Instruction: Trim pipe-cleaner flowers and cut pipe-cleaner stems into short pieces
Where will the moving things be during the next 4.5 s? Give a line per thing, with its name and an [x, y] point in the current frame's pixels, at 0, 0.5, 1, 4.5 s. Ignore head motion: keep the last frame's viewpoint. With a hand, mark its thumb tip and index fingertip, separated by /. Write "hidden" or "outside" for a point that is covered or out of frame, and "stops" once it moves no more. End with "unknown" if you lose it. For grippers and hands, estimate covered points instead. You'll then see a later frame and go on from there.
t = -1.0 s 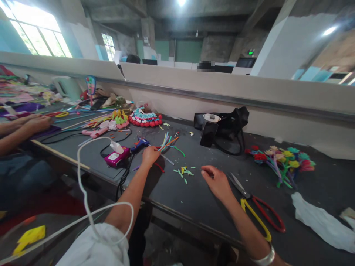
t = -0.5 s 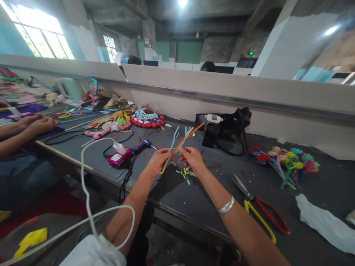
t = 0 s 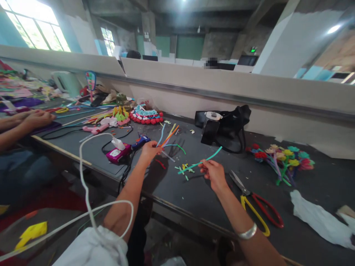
small bundle of mixed-colour pipe cleaners: [164, 142] [160, 151] stops
long teal pipe cleaner: [201, 162] [204, 168] [210, 168] [194, 154]
left hand: [163, 150]/[161, 150] [192, 160]/[193, 163] [207, 170]/[204, 173] [184, 157]/[182, 161]
right hand: [201, 158]/[201, 163] [204, 165]/[202, 168] [218, 162]/[215, 163] [298, 145]/[293, 146]

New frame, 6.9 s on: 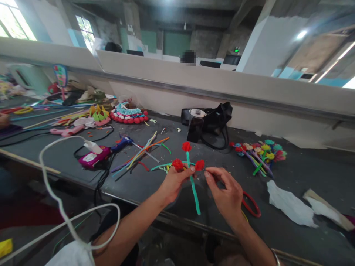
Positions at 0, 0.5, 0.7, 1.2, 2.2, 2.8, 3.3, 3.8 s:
red pipe-cleaner flower sprig with teal stem: [190, 167] [193, 168] [196, 170] [195, 167] [194, 169] [198, 172] [196, 171] [204, 176]
left hand: [196, 168]/[194, 172] [201, 172]/[198, 175] [203, 175]/[199, 177] [199, 174]/[198, 176] [202, 175]/[199, 176] [205, 182]/[199, 179] [202, 181]/[197, 180] [203, 183]/[202, 184]
right hand: [207, 174]/[206, 173] [205, 175]/[206, 178] [208, 176]/[207, 180] [209, 175]/[209, 173] [218, 176]/[216, 173] [213, 178]/[211, 181] [220, 175]/[216, 174] [214, 178]/[216, 184]

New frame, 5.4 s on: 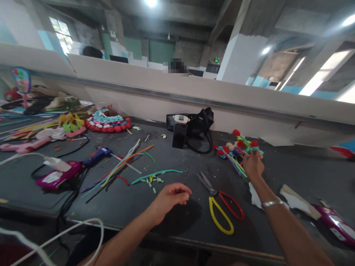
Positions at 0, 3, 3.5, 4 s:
left hand: [191, 196]/[192, 195] [176, 182]/[177, 183] [151, 170]/[153, 170] [151, 174]/[152, 177]

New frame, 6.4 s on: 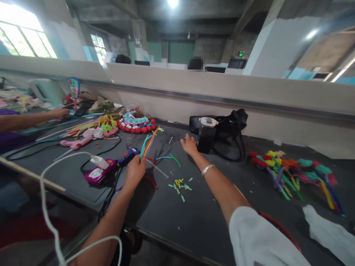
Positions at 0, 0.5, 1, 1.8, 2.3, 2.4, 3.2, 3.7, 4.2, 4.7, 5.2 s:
small bundle of mixed-colour pipe cleaners: [144, 152] [148, 150] [150, 155] [146, 165] stops
small pale scraps: hidden hidden hidden [221, 208] [212, 229] hidden hidden hidden hidden hidden hidden
left hand: [146, 158]/[145, 163] [149, 158]/[144, 149] [153, 164]/[155, 155] [163, 174]/[172, 170] [164, 171]/[168, 171] [165, 171]/[168, 170] [174, 162]/[180, 158] [177, 177]/[182, 178] [176, 180]/[177, 183] [185, 186]/[187, 187] [190, 192]/[191, 193]
right hand: [181, 141]/[185, 137] [168, 144]/[168, 141] [195, 173]/[190, 168] [226, 200]/[216, 189] [219, 236]/[204, 219] [217, 254]/[199, 233] [205, 212]/[199, 207] [208, 205]/[203, 200] [207, 207]/[201, 202] [197, 190]/[193, 186] [197, 191]/[194, 194]

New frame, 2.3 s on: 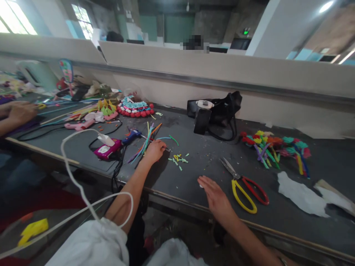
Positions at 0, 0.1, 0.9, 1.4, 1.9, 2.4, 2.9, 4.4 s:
left hand: [163, 149]/[166, 149] [163, 148]/[166, 148] [172, 141]/[177, 138] [174, 153]/[179, 154] [173, 155]/[175, 157] [181, 158]/[183, 159] [185, 162]/[186, 163] unknown
right hand: [207, 193]/[196, 182] [205, 203]/[191, 190] [197, 175]/[192, 172] [199, 170]/[195, 168] [198, 172]/[194, 169] [191, 159]/[187, 157] [191, 161]/[188, 164] [169, 239]/[159, 225]

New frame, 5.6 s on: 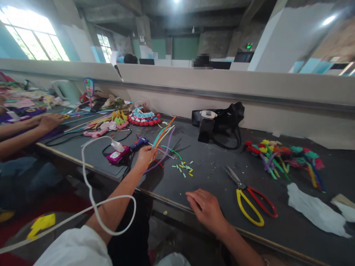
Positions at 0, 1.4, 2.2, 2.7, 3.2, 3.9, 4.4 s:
large bundle of pastel pipe cleaners: hidden hidden [83, 78] [83, 78] [160, 136] [160, 113] [162, 137]
short curved green pipe cleaner: [177, 154] [170, 151] [175, 158] [175, 158] [175, 158] [175, 158] hidden
right hand: [190, 198]/[185, 197] [175, 150]/[177, 149] [178, 168]/[180, 170] [189, 167]/[186, 169] [159, 136]/[171, 127] [167, 118]/[167, 113] [182, 146]/[180, 142]

